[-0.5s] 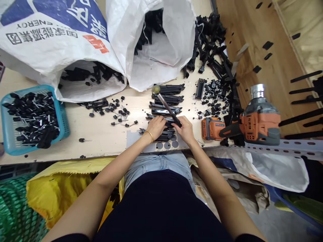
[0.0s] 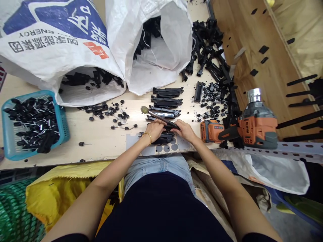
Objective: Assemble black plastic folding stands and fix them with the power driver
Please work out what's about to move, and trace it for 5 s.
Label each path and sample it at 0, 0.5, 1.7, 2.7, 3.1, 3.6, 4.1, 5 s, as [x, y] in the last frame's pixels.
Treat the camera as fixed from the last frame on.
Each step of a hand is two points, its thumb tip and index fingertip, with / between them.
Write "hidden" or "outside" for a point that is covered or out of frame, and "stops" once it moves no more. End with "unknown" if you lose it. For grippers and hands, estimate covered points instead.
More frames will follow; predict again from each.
small hammer with black handle: [160, 118] [172, 104] [179, 136] [183, 120] stops
black plastic folding stand: [166, 124] [166, 123] [162, 122] [167, 149] [168, 145] [169, 144] [170, 146] [164, 143]
left hand: [164, 128]/[165, 125] [166, 126]/[165, 124] [166, 126]/[165, 123] [170, 137]/[176, 144] [177, 152]/[174, 141] [174, 150]/[174, 141] [172, 153]/[171, 140] [163, 136]/[164, 140]
right hand: [170, 129]/[172, 128] [171, 118]/[173, 122] [189, 153]/[188, 142] [180, 131]/[179, 132] [175, 140]/[182, 146] [176, 139]/[181, 145] [175, 141]/[178, 148] [167, 147]/[164, 146]

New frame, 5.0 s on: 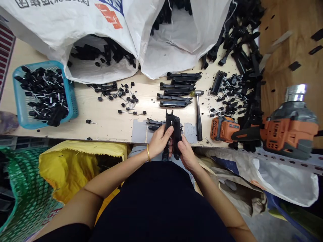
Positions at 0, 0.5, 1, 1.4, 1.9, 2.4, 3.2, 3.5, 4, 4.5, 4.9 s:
black plastic folding stand: [172, 134] [172, 136] [176, 131] [173, 133] [177, 137] [179, 134] [187, 134] [184, 134] [186, 129] [185, 134] [175, 138]
left hand: [174, 127]/[174, 131] [169, 140]/[166, 140] [172, 133]/[170, 134] [172, 129]/[168, 130] [174, 139]/[169, 137] [176, 139]/[170, 135] [192, 143]/[184, 128] [187, 144]/[181, 127] [182, 141]/[182, 122] [188, 144]/[184, 123] [183, 143]/[180, 131]
right hand: [177, 139]/[173, 138] [179, 150]/[177, 133] [180, 146]/[184, 127] [188, 127]/[183, 117] [188, 132]/[179, 126] [196, 132]/[176, 122] [205, 130]/[191, 119] [197, 129]/[189, 123] [193, 129]/[190, 131] [199, 126]/[194, 138] [185, 131]/[186, 137]

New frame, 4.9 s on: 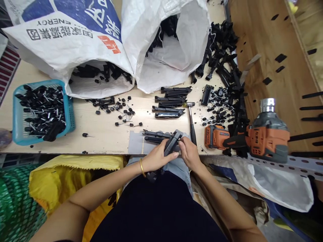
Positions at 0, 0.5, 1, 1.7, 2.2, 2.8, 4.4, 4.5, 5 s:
small hammer with black handle: [191, 123] [191, 123] [191, 123] [191, 123] [191, 123] [191, 123] [192, 137] [207, 137] [203, 134]
black plastic folding stand: [170, 147] [173, 144] [173, 143] [171, 136] [169, 143] [182, 130] [172, 123] stops
left hand: [177, 152]/[174, 140] [182, 155]/[174, 136] [181, 151]/[177, 134] [176, 148]/[178, 130] [184, 136]/[178, 143] [189, 138]/[187, 126] [171, 130]/[174, 120] stops
right hand: [179, 141]/[180, 146] [182, 137]/[181, 147] [184, 140]/[183, 147] [184, 134]/[178, 143] [183, 135]/[185, 143] [193, 128]/[190, 138] [194, 153]/[193, 145] [196, 158]/[199, 146] [198, 154]/[201, 142]

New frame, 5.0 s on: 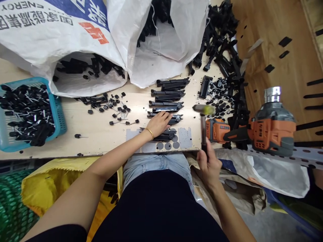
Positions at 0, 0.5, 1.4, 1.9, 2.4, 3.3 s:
small hammer with black handle: [203, 130] [203, 98] [201, 118] [217, 124] [242, 133] [242, 133]
black plastic folding stand: [172, 119] [165, 117] stops
black plastic folding stand: [173, 83] [173, 83] [173, 83] [173, 83] [173, 83] [167, 85]
black plastic folding stand: [167, 107] [167, 107] [167, 107] [167, 107] [167, 107] [164, 100]
black plastic folding stand: [165, 135] [165, 135] [165, 135] [165, 135] [165, 135] [157, 123]
left hand: [170, 127]/[172, 116] [172, 101]/[171, 90] [173, 102]/[171, 91] [141, 91]/[138, 84] [134, 119]/[137, 121] [155, 120]/[165, 127]
right hand: [199, 151]/[201, 138] [196, 119]/[200, 108] [203, 134]/[206, 123] unknown

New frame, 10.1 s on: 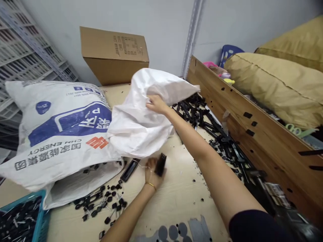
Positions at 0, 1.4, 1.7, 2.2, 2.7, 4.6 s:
plain white woven sack: [146, 114] [133, 110] [133, 110] [135, 107] [131, 108] [139, 101]
flat black plastic plate: [160, 164] [177, 145] stops
bunch of black plastic struts: hidden [192, 121] [184, 94] [181, 87] [177, 106] hidden
left hand: [173, 166]/[170, 165] [151, 100]/[145, 100] [151, 100]/[145, 101] [148, 99]/[144, 100] [149, 101]/[144, 102] [200, 237]/[192, 191]
right hand: [147, 106]/[148, 106] [205, 120]/[189, 118] [193, 97]/[186, 89] [181, 90]/[182, 87] [184, 107]/[181, 106] [159, 130]/[162, 120]

